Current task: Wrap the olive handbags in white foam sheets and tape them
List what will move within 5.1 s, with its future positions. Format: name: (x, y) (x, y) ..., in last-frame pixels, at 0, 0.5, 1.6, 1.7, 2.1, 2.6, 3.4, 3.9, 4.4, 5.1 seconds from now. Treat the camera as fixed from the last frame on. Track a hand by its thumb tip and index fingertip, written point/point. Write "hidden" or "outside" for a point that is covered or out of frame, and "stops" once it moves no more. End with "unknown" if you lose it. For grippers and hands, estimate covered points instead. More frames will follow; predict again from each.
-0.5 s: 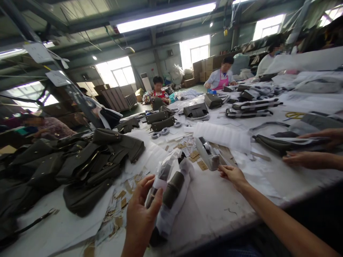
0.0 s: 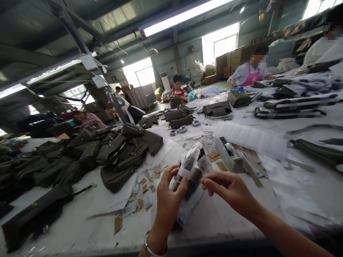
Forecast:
olive handbag wrapped in white foam: (190, 182) (189, 180) (185, 179) (181, 179) (177, 181) (181, 185) (187, 190) stops
white hang tag with string: hidden hidden hidden hidden hidden hidden (139, 197) (129, 177) (135, 156) (191, 176)
small piece of clear tape: (202, 182) (192, 177) hidden hidden hidden hidden hidden hidden hidden hidden
left hand: (185, 177)/(178, 167) (187, 182)/(180, 169) (190, 185)/(187, 171) (190, 186)/(186, 170) (191, 197)/(182, 172) (133, 196)/(135, 195) (143, 197)/(141, 193) (130, 173)/(130, 174) (135, 140)/(135, 140) (153, 140)/(154, 139)
right hand: (203, 181)/(202, 184) (194, 180)/(191, 184) (190, 180)/(186, 167) (189, 179)/(186, 167) (187, 178)/(186, 170) unknown

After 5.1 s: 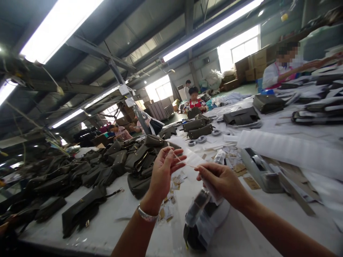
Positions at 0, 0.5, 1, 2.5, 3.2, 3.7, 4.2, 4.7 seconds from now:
olive handbag wrapped in white foam: (208, 206) (208, 206) (208, 206) (202, 198) (191, 196) (191, 196) (191, 196) (191, 188)
white hang tag with string: (209, 186) (214, 187) (215, 191) (206, 238) (212, 242) (194, 225) (188, 220) (184, 226)
left hand: (173, 150)/(173, 150) (204, 175)/(195, 157) (205, 180)/(192, 154) (201, 217)/(207, 203) (170, 201)/(172, 191) (184, 212)/(180, 190) (191, 221)/(183, 193) (177, 227)/(168, 212)
right hand: (197, 168)/(195, 173) (205, 172)/(203, 175) (207, 175)/(206, 178) (193, 226)/(185, 210) (210, 229)/(207, 224) (199, 226)/(190, 222) (189, 214)/(184, 215) (193, 213)/(182, 202)

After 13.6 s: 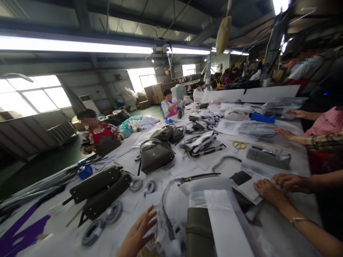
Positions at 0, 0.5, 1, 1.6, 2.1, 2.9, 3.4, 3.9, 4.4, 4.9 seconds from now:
olive handbag wrapped in white foam: (214, 225) outside hidden hidden hidden hidden hidden hidden hidden hidden
left hand: (145, 210)/(152, 206) outside unknown
right hand: (255, 188)/(255, 191) outside unknown

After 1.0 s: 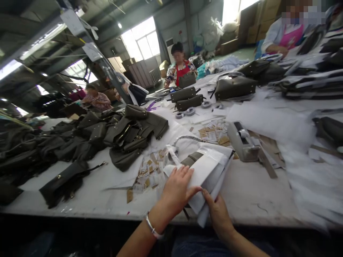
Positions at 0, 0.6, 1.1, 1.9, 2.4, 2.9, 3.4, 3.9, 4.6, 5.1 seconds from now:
olive handbag wrapped in white foam: (198, 171) (198, 179) (196, 174) (195, 173) (195, 173) (193, 173) stops
narrow white foam strip: (204, 213) (199, 219) (195, 215) (200, 208) (220, 241) (212, 235) (212, 235) (192, 204) (174, 176) (180, 186)
left hand: (202, 188)/(194, 169) (192, 196)/(193, 186) (191, 201)/(190, 182) (187, 197)/(189, 180) (186, 196)/(188, 180) (181, 194)/(185, 182) (180, 194)/(180, 181) (179, 194)/(180, 182) (175, 195)/(180, 182) (170, 198)/(173, 182)
right hand: (204, 189)/(202, 186) (199, 198)/(194, 195) (199, 206)/(196, 202) (197, 209)/(198, 205) (206, 221)/(209, 223) (181, 173)/(178, 172) (171, 161)/(172, 161) (168, 156)/(171, 157) (172, 174)/(169, 175) (183, 199)/(176, 202)

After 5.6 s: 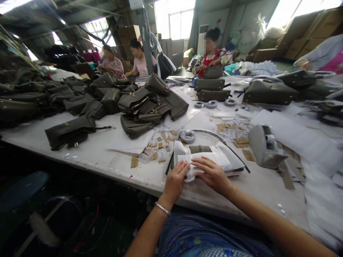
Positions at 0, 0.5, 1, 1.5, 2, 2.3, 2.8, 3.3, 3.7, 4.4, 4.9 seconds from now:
narrow white foam strip: (189, 170) (188, 168) (188, 178) (188, 179) (189, 184) (189, 169) (187, 165) (189, 163) stops
small piece of clear tape: hidden hidden hidden hidden hidden hidden hidden hidden hidden (273, 144) (285, 152)
left hand: (182, 174)/(191, 164) (188, 177)/(191, 164) (187, 174)/(192, 164) (187, 175)/(192, 164) (188, 174)/(192, 165) (187, 174)/(191, 166) stops
right hand: (196, 175)/(191, 165) (191, 175)/(187, 162) (198, 207)/(191, 191) (196, 193)/(190, 192) (198, 203)/(190, 203) (197, 180)/(191, 181) (189, 162)/(189, 164) (188, 161)/(191, 161) (209, 154)/(207, 151) (277, 137)/(272, 140) (295, 148)/(290, 152)

